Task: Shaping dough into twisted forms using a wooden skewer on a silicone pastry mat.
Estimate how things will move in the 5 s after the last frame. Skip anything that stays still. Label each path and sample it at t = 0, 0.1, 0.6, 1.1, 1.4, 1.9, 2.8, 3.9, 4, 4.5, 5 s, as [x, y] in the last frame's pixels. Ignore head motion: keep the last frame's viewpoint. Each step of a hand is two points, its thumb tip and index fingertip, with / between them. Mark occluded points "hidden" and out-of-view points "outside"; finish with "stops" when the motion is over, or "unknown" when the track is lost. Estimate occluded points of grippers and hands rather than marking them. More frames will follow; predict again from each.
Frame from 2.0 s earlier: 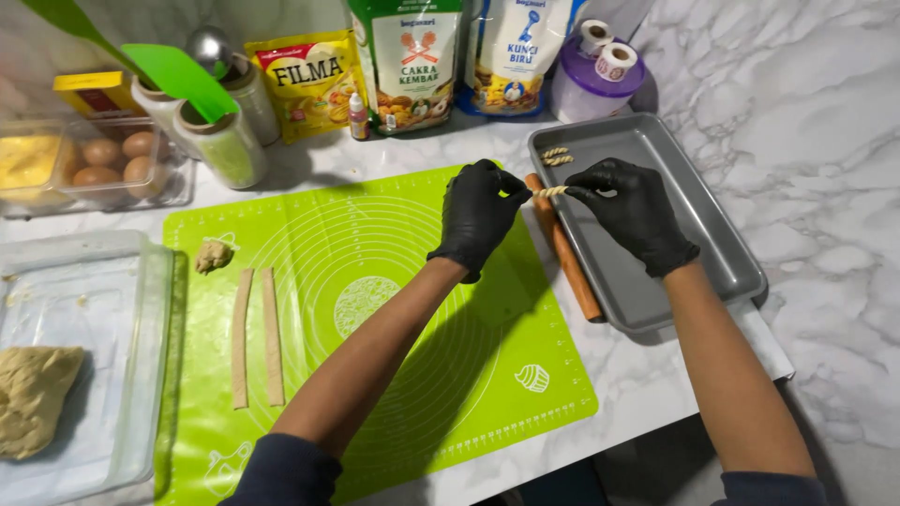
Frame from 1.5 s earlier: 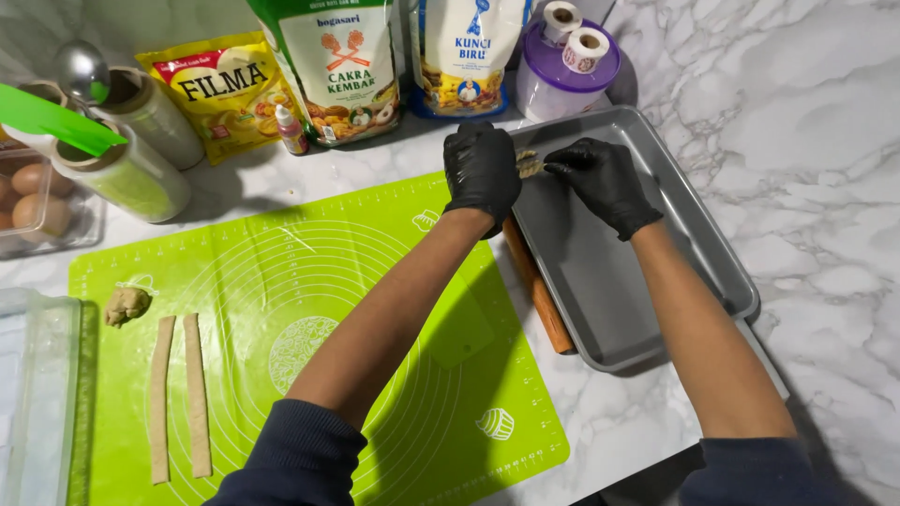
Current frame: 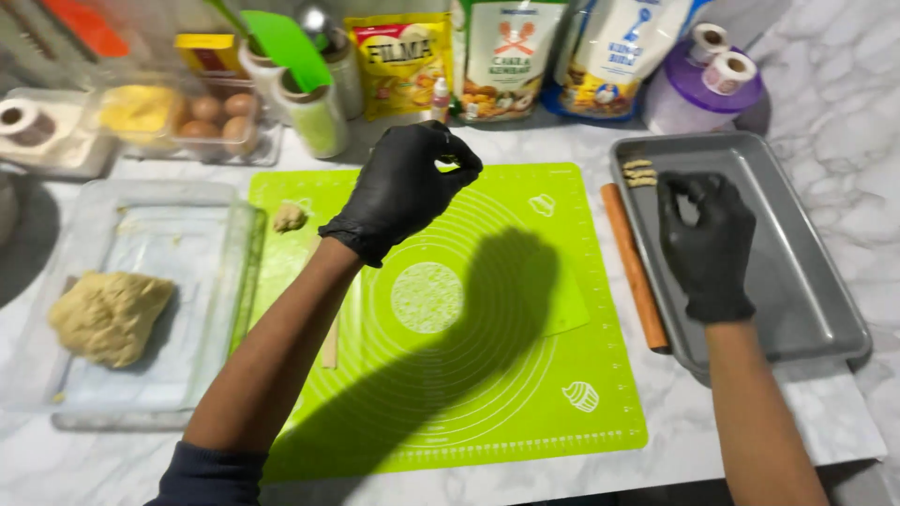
dough strip: [333, 316] [333, 316] [333, 316] [339, 300] [323, 305] [322, 335] [444, 280] [434, 284] [435, 282] [436, 282] [417, 284]
left hand: [473, 173]/[477, 166] [409, 182]/[411, 172] [318, 243]/[319, 228] [344, 230]/[344, 222] [331, 251]/[342, 234] [304, 306]/[310, 286] [389, 280]/[397, 265] [389, 277]/[394, 264] [389, 276]/[395, 264] [387, 292]/[396, 288] [388, 295]/[386, 284]
right hand: [671, 186]/[663, 180] [579, 249]/[578, 236] [520, 279]/[510, 246] [526, 278]/[519, 252] [465, 313]/[463, 283] [320, 395]/[321, 369] [494, 291]/[488, 264] [393, 288]/[393, 279] [395, 287]/[393, 279] [398, 290]/[396, 288] [414, 286]/[408, 278]

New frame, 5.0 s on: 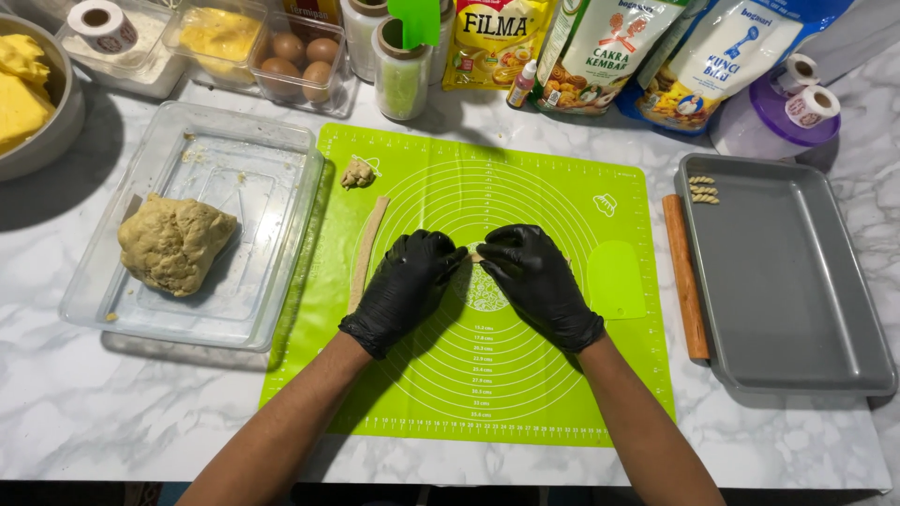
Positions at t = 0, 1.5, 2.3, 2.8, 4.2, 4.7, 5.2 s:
dough strip: [481, 259] [509, 260] [528, 262] [539, 263] [519, 266] stops
left hand: [450, 266]/[448, 255] [474, 282]/[472, 249] [503, 281]/[504, 251] [521, 280]/[523, 253] [540, 295]/[556, 264] [555, 314]/[568, 264] [559, 328]/[570, 263]
right hand: [484, 260]/[479, 251] [509, 265]/[507, 257] [529, 266]/[531, 247] [542, 265]/[547, 258] [567, 274]/[569, 264] [575, 277]/[566, 268] [568, 297]/[575, 262]

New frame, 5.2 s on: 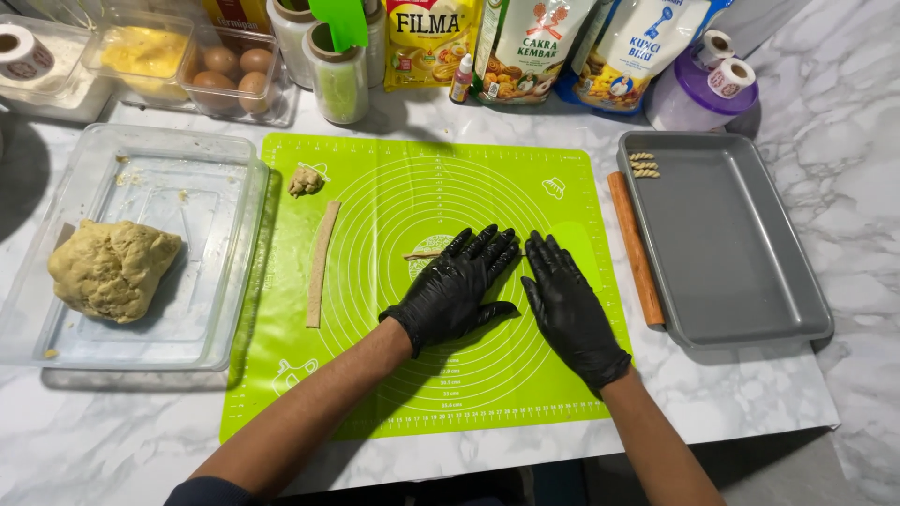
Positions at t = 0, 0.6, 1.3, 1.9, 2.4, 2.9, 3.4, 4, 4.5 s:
dough strip: [471, 253] [476, 251] [475, 252] [475, 253] [473, 280] [471, 311] [467, 339] [484, 252] [467, 282]
left hand: [517, 311]/[521, 246] [471, 303]/[471, 237] [475, 310]/[476, 246] [479, 299]/[477, 231] [479, 333]/[478, 259] [469, 369]/[464, 285] [399, 344]/[407, 323] [446, 248]/[456, 217] [444, 316]/[452, 256]
right hand: [522, 279]/[525, 245] [551, 262]/[555, 228] [483, 277]/[471, 246] [464, 273]/[471, 228] [467, 304]/[475, 251] [466, 339]/[486, 278] [525, 351]/[522, 327] [504, 267]/[518, 225] [469, 344]/[492, 291]

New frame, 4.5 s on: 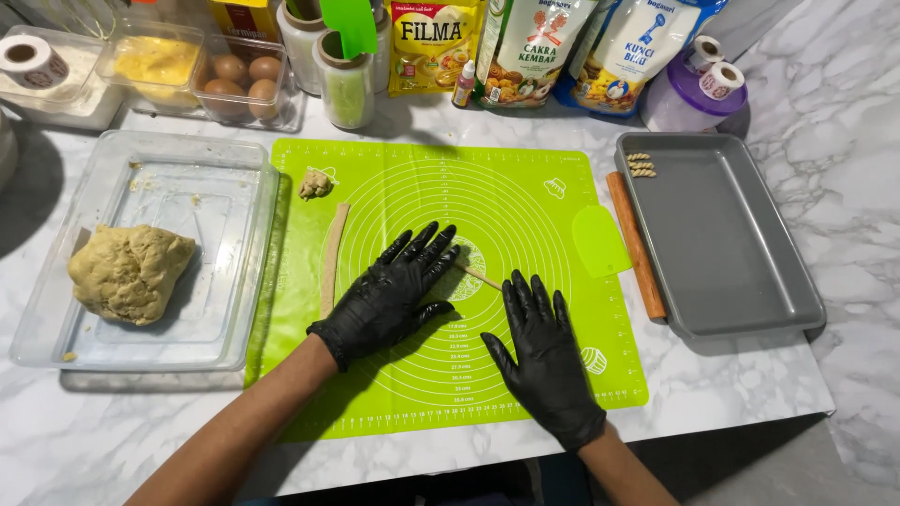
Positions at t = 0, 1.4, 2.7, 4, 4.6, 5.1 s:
dough strip: [478, 277] [445, 315] [473, 276] [438, 307] [494, 299] [500, 295]
left hand: [456, 310]/[463, 252] [396, 270]/[390, 272] [427, 271]/[446, 241] [402, 254]/[401, 255] [448, 267]/[456, 260] [501, 278]/[545, 229]
right hand: [481, 337]/[502, 285] [499, 337]/[499, 325] [473, 322]/[509, 268] [460, 372]/[465, 345] [547, 332]/[542, 312] [522, 281]/[522, 265]

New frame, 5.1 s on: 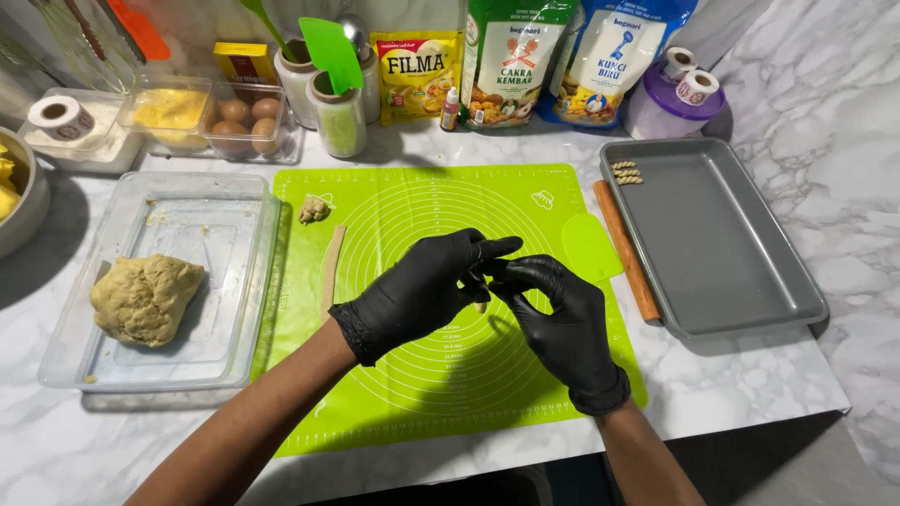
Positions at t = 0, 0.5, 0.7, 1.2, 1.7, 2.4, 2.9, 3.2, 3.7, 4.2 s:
dough strip: [481, 301] [492, 277] [492, 277] [493, 278] [472, 285] [461, 254] [465, 242] [466, 238] [478, 262] [472, 251]
left hand: [483, 286]/[520, 236] [496, 278]/[514, 240] [515, 270]/[520, 248] [478, 263]/[476, 251] [450, 288]/[446, 279] [438, 265]/[433, 258] [447, 260]/[447, 248] [451, 255]/[451, 248] [460, 269]/[453, 264] [451, 263]/[436, 255]
right hand: [499, 286]/[495, 270] [509, 288]/[513, 245] [467, 309]/[521, 254] [501, 292]/[511, 278] [493, 278]/[496, 275] [473, 203]/[492, 220] [476, 187]/[486, 207] [474, 236]/[468, 217] [490, 266]/[490, 257] [491, 240]/[496, 243]

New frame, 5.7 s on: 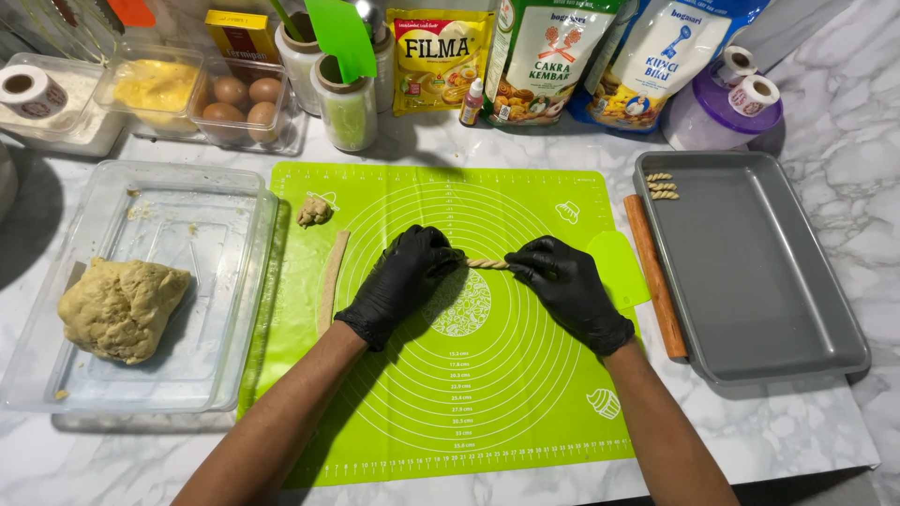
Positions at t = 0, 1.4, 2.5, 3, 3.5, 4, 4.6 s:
dough strip: [487, 263] [480, 256] [488, 252] [495, 247] stops
green plastic dough scraper: [617, 268] [617, 268] [617, 268] [600, 277] [595, 278] [591, 274] [542, 246]
left hand: [459, 267]/[451, 263] [454, 272]/[445, 266] [474, 270]/[472, 242] [498, 255]/[493, 245] [492, 257]/[494, 240] [494, 260]/[488, 253] [494, 261]/[488, 250]
right hand: [509, 266]/[507, 260] [503, 252]/[501, 245] [558, 309]/[580, 286] [569, 290]/[628, 272] [566, 290]/[621, 264] [559, 293]/[611, 257] [523, 246]/[557, 211]

